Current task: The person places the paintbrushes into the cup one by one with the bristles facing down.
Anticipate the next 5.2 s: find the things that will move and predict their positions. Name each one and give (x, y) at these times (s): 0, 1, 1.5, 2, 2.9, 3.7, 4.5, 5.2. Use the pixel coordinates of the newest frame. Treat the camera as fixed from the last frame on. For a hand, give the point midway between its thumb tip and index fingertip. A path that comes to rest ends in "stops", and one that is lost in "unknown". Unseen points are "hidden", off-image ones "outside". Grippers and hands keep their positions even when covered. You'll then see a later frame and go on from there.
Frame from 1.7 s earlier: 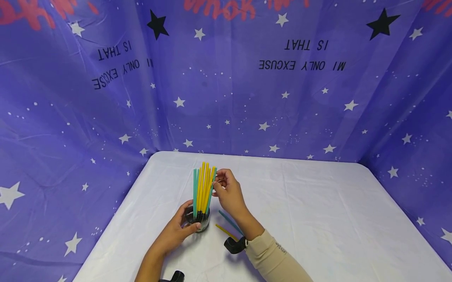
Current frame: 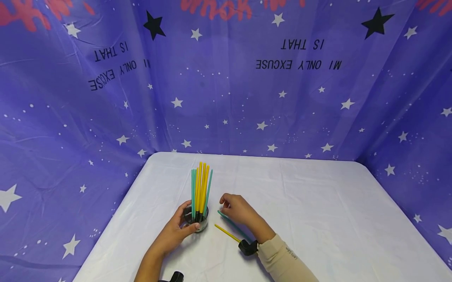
teal paintbrush: (234, 226) (234, 226) (234, 226) (237, 226) (233, 216) (223, 209) (215, 189) (211, 194)
right hand: (221, 208) (224, 217) (224, 218) (223, 214) (221, 199) (219, 186) (222, 169) (215, 176)

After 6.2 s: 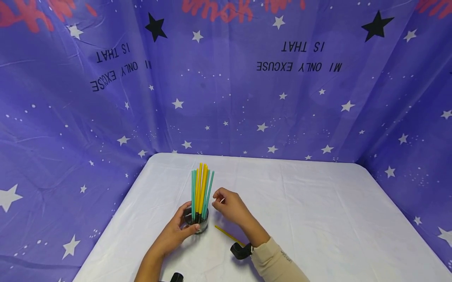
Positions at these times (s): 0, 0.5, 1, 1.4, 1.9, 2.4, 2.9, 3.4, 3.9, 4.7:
yellow paintbrush: (232, 238) (232, 238) (232, 238) (235, 240) (235, 240) (237, 235) (238, 227) (232, 222) (227, 213) (221, 190)
right hand: (213, 202) (216, 215) (219, 224) (220, 229) (220, 229) (219, 222) (220, 209) (219, 200) (220, 188) (227, 167)

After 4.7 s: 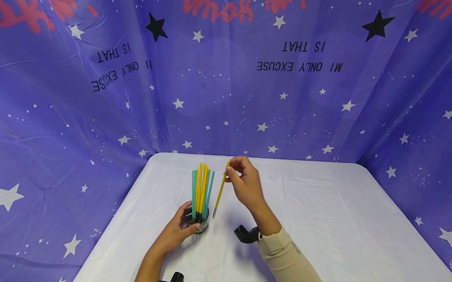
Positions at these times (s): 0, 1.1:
yellow paintbrush: (221, 190) (207, 199)
right hand: (227, 167) (210, 182)

